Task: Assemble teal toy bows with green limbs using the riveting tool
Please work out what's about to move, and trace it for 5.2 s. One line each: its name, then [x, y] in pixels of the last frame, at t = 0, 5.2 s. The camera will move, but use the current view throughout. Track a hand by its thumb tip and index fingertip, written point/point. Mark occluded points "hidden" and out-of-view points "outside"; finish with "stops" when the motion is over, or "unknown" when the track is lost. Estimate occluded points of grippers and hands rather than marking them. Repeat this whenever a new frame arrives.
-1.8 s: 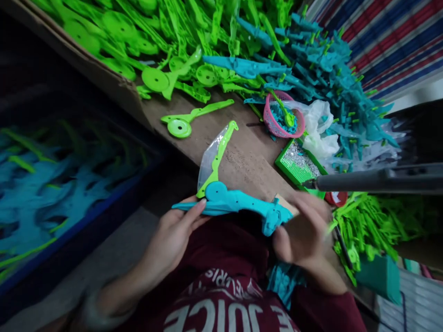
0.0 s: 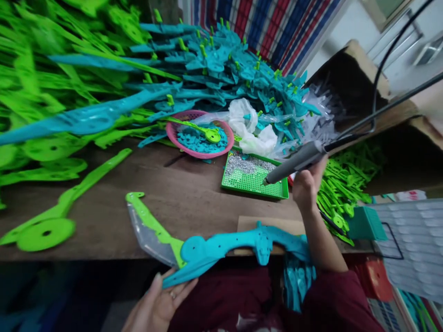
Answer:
grey corded electric driver: [296, 162] [274, 148]
right hand: [286, 185]/[284, 157] [250, 153]/[249, 148]

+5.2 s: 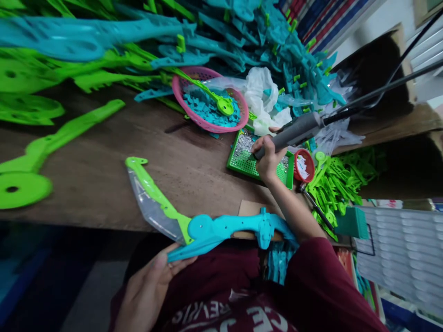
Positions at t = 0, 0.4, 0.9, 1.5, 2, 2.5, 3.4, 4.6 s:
teal toy bow with green limbs: [262, 227] [198, 231] [238, 253] [276, 237] [269, 220] [265, 224] [253, 220] [249, 219]
grey corded electric driver: [292, 135] [283, 320] [315, 195] [326, 153] [325, 164] stops
small black-handled hammer: [316, 207] [316, 207] [316, 207] [314, 202] [312, 200] [341, 247] [340, 263] [164, 156]
left hand: [165, 249]/[186, 242] [170, 254]/[187, 253] [158, 267]/[174, 277] [276, 252]/[277, 229] [277, 225]/[272, 215] [287, 235]/[287, 225] [271, 237]/[284, 228] [272, 240]/[275, 233]
right hand: [270, 135]/[267, 129] outside/[184, 261] unknown

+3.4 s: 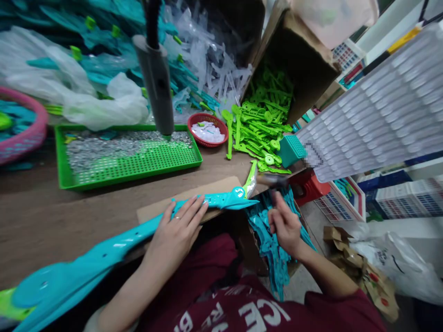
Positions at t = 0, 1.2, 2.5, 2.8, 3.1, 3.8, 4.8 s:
teal toy bow with green limbs: [151, 229] [166, 225] [147, 231] [146, 232] [154, 230] [166, 224] [169, 209]
small black-handled hammer: [273, 195] outside outside stops
left hand: [195, 224]/[207, 206] [196, 226]/[202, 216] [193, 206]/[187, 200] [200, 214]/[191, 198] [206, 215]/[191, 203] [206, 216]/[192, 205] [186, 210]/[184, 200]
right hand: [266, 209]/[258, 193] outside [205, 139]/[205, 141] [212, 130]/[205, 128] [220, 184]/[214, 187] [212, 211]/[211, 207] [219, 200]/[217, 185]

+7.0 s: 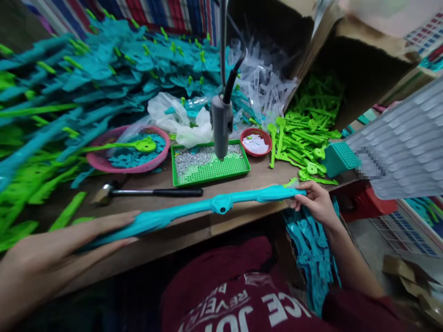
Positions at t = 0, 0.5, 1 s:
teal toy bow with green limbs: [221, 204] [216, 211] [218, 209]
right hand: [295, 197]/[298, 193] [295, 204]/[298, 198] [282, 175]/[287, 176]

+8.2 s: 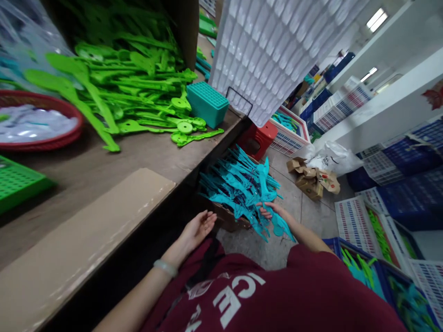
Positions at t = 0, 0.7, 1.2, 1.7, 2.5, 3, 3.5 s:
teal bow half shell: [267, 201] [245, 224] [224, 168] [228, 156] [261, 178] [261, 169] [215, 166]
right hand: [255, 209]/[254, 206] [256, 229]/[249, 212] [226, 182]/[228, 165] [237, 166]/[234, 147] [266, 187]/[263, 176] [263, 180]/[261, 170] [224, 171]/[214, 157]

